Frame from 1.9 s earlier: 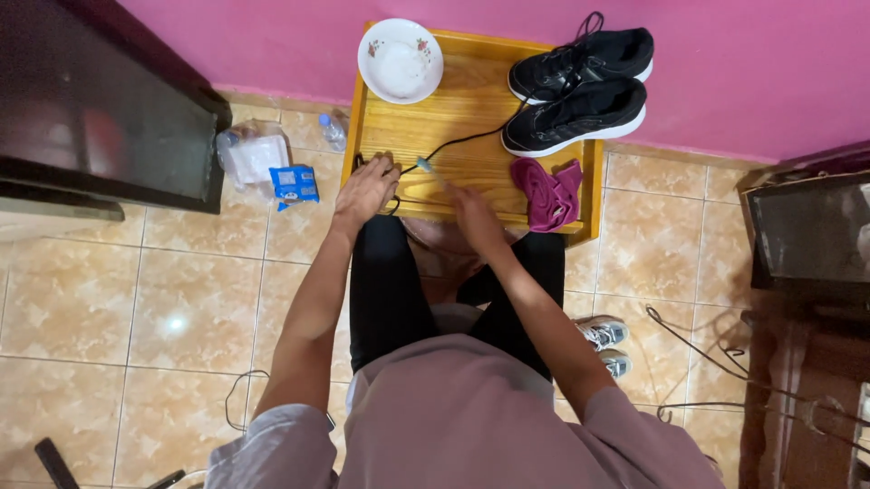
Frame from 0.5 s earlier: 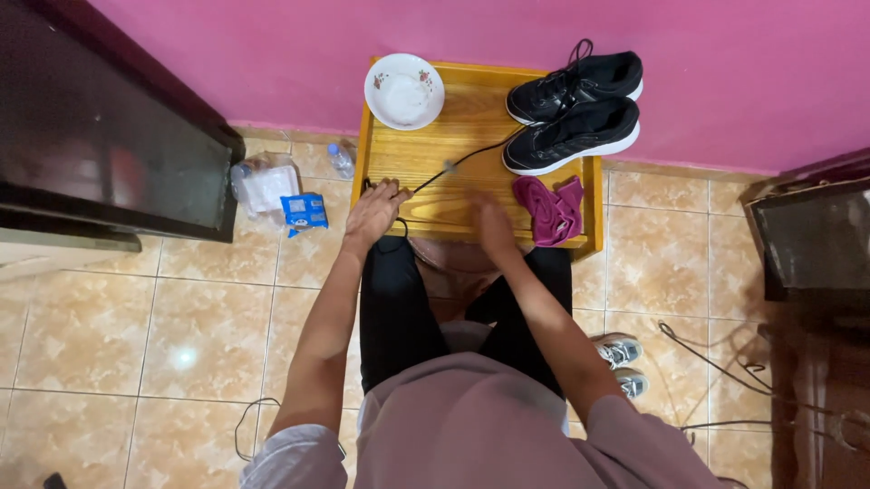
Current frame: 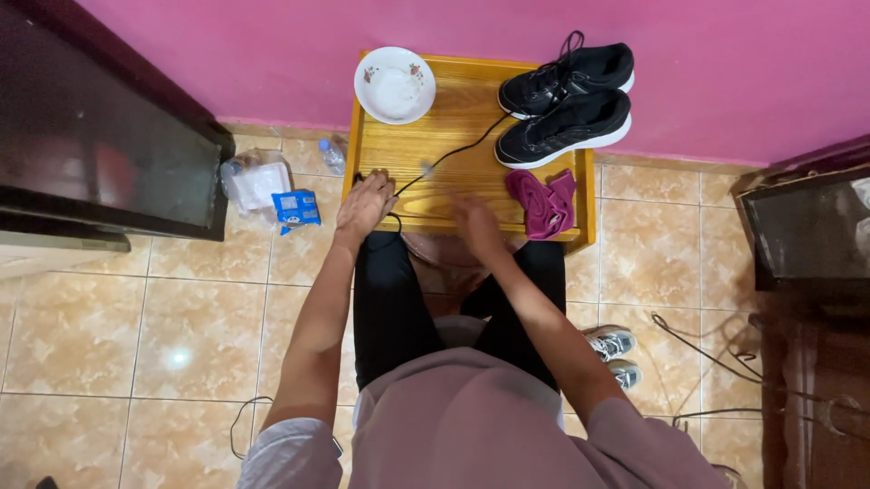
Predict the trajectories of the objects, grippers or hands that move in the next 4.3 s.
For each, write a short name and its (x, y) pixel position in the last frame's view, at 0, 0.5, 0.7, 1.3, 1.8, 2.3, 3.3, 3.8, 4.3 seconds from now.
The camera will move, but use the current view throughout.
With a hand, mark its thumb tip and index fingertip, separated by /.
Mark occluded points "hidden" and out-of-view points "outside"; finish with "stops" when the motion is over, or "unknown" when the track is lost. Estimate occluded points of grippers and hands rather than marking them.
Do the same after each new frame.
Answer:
toothbrush with teal head: (443, 186) (454, 176) (429, 190) (441, 182) (455, 183) (441, 190) (442, 190) (464, 180) (444, 178)
right hand: (456, 213)/(447, 201) (462, 204)/(455, 183) (445, 216)/(434, 199) (454, 208)/(444, 193) (463, 212)/(459, 205) (453, 201)/(446, 200) (457, 217)/(449, 208) (475, 209)/(464, 189) (455, 205)/(448, 192)

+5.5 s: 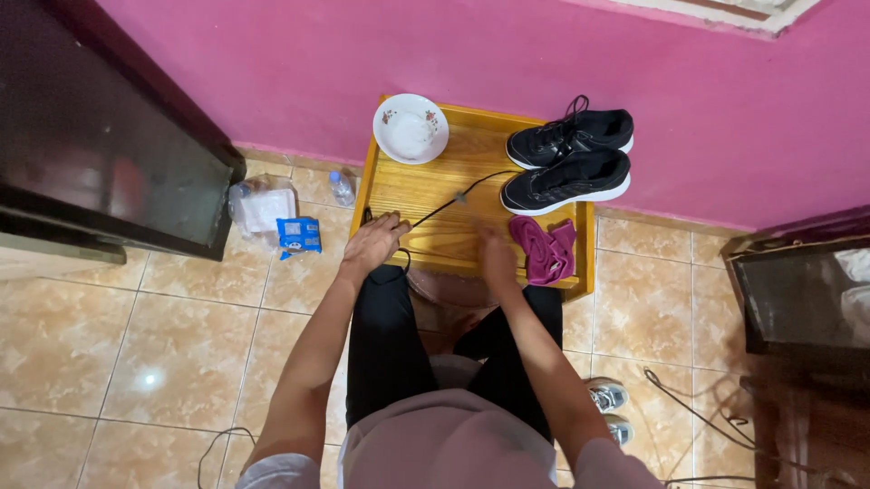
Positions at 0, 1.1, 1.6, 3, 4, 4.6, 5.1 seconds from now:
black shoelace: (417, 223) (416, 219) (412, 224) (417, 221) (389, 228) (423, 220) (484, 215)
toothbrush with teal head: (474, 216) (475, 220) (462, 225) (501, 205) (491, 286) (488, 273) (535, 223)
left hand: (396, 238)/(406, 228) (393, 241)/(409, 226) (400, 237)/(402, 228) (401, 233)/(412, 222) (444, 231)/(442, 222) (492, 197)/(489, 192) (457, 193)/(463, 196)
right hand: (480, 243)/(474, 231) (486, 243)/(478, 236) (472, 250)/(463, 238) (509, 232)/(498, 215) (477, 307)/(478, 317) (456, 297)/(462, 289) (504, 219)/(505, 225)

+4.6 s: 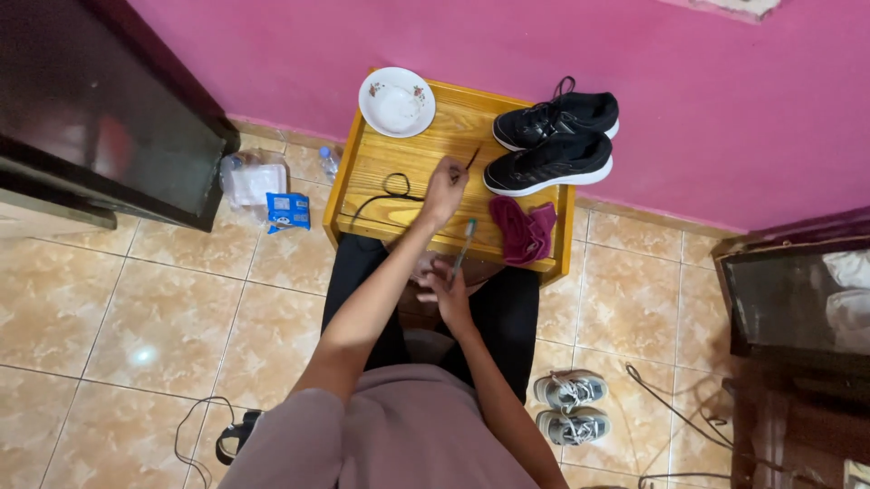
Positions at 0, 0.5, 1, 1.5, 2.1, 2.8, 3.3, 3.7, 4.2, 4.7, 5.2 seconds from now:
black shoelace: (400, 194) (453, 186) (462, 136) (463, 178) (468, 166) (459, 151) (465, 161) (469, 163) (469, 163) (475, 149) (475, 155)
toothbrush with teal head: (462, 250) (506, 200) (599, 21) (505, 107) (517, 99) (477, 137) (419, 219) (407, 225) (427, 203) (423, 206) (427, 219)
left hand: (467, 175)/(465, 170) (424, 159)/(428, 161) (399, 187)/(398, 181) (386, 196)/(391, 186) (394, 206)/(393, 203) (395, 215)/(394, 215) (388, 218)/(387, 211) (386, 219)/(386, 216) (387, 217)/(389, 216) (395, 212)/(391, 206) (408, 212)/(410, 210)
right hand: (429, 272)/(437, 265) (476, 195)/(478, 201) (535, 61)/(557, 68) (500, 146)/(503, 139) (503, 135)/(517, 138) (445, 155)/(457, 165) (429, 245)/(433, 225) (424, 245)/(412, 230) (441, 227)/(426, 208) (436, 234)/(424, 211) (442, 242)/(431, 222)

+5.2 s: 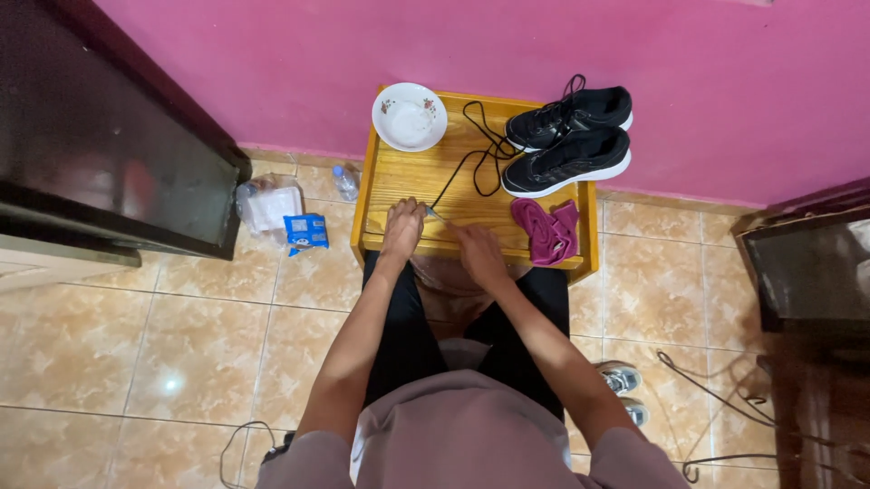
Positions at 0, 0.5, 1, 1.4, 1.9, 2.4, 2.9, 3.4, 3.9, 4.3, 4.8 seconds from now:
toothbrush with teal head: (444, 221) (468, 202) (447, 224) (447, 215) (448, 228) (465, 212) (450, 223) (469, 204) (453, 210) (471, 199) (446, 216)
left hand: (423, 215)/(425, 213) (414, 226)/(422, 218) (423, 217)/(408, 217) (432, 227)/(423, 223) (427, 228)/(423, 225) (418, 227)/(424, 222) (428, 217)/(416, 218) (420, 215)/(431, 212) (417, 218)/(432, 208) (416, 220)/(426, 210) (423, 216)/(417, 214)
right hand: (462, 243)/(449, 224) (483, 227)/(468, 205) (463, 248)/(447, 231) (468, 243)/(451, 217) (464, 251)/(454, 242) (482, 237)/(468, 221) (465, 244)/(454, 234) (475, 232)/(473, 221) (461, 236)/(455, 226) (472, 206)/(475, 213) (460, 242)/(445, 220)

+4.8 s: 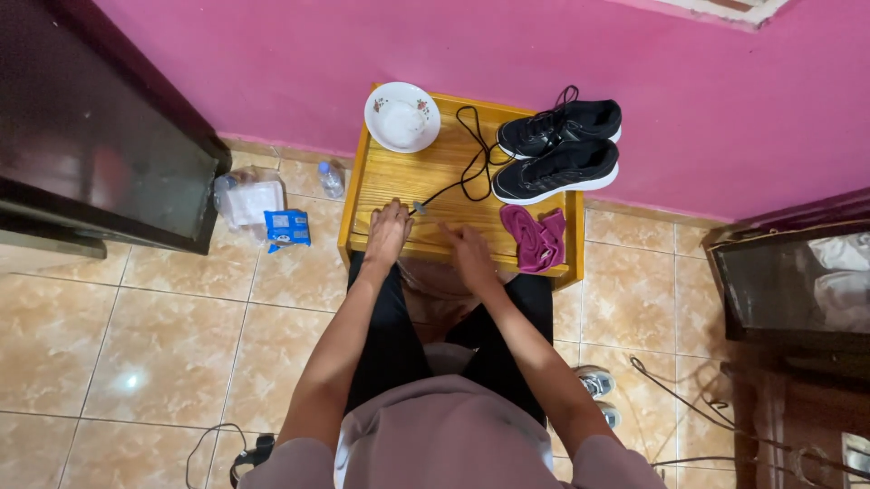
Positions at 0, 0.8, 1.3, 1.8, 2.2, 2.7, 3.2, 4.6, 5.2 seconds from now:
toothbrush with teal head: (438, 221) (463, 207) (443, 211) (465, 207) (468, 207) (446, 217) (464, 203) (446, 218) (449, 215)
right hand: (451, 248)/(437, 225) (473, 233)/(462, 211) (456, 240)/(443, 219) (470, 229)/(468, 221) (468, 215)/(466, 221) (458, 237)/(445, 215) (473, 228)/(463, 208) (459, 244)/(446, 229) (453, 224)/(450, 227)

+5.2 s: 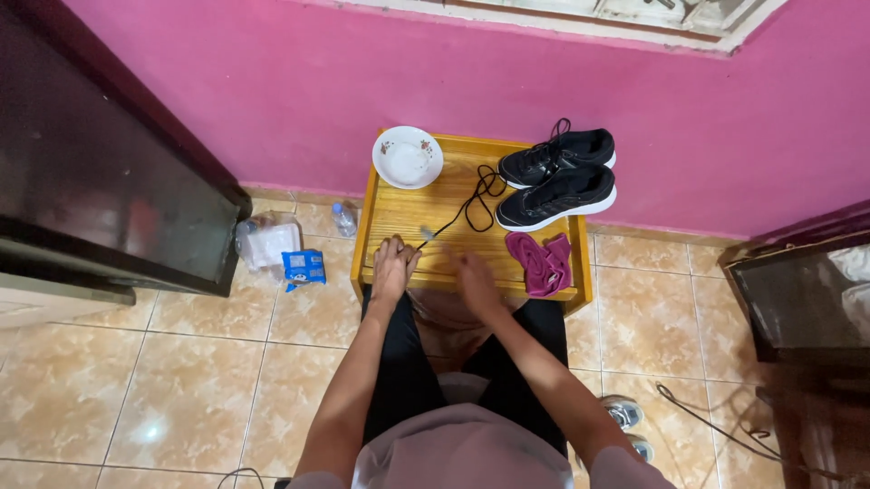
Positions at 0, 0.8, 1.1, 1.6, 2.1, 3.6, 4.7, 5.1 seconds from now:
black shoelace: (470, 202) (465, 206) (465, 205) (461, 208) (460, 212) (442, 230) stops
toothbrush with teal head: (444, 249) (453, 246) (454, 248) (447, 244) (457, 248) (466, 238) (461, 240) (451, 241)
right hand: (449, 258)/(446, 260) (461, 270)/(451, 247) (462, 271)/(454, 259) (455, 250)/(451, 248) (466, 272)/(459, 266) (469, 259)/(459, 244) (465, 268)/(458, 246) (456, 263)/(454, 256)

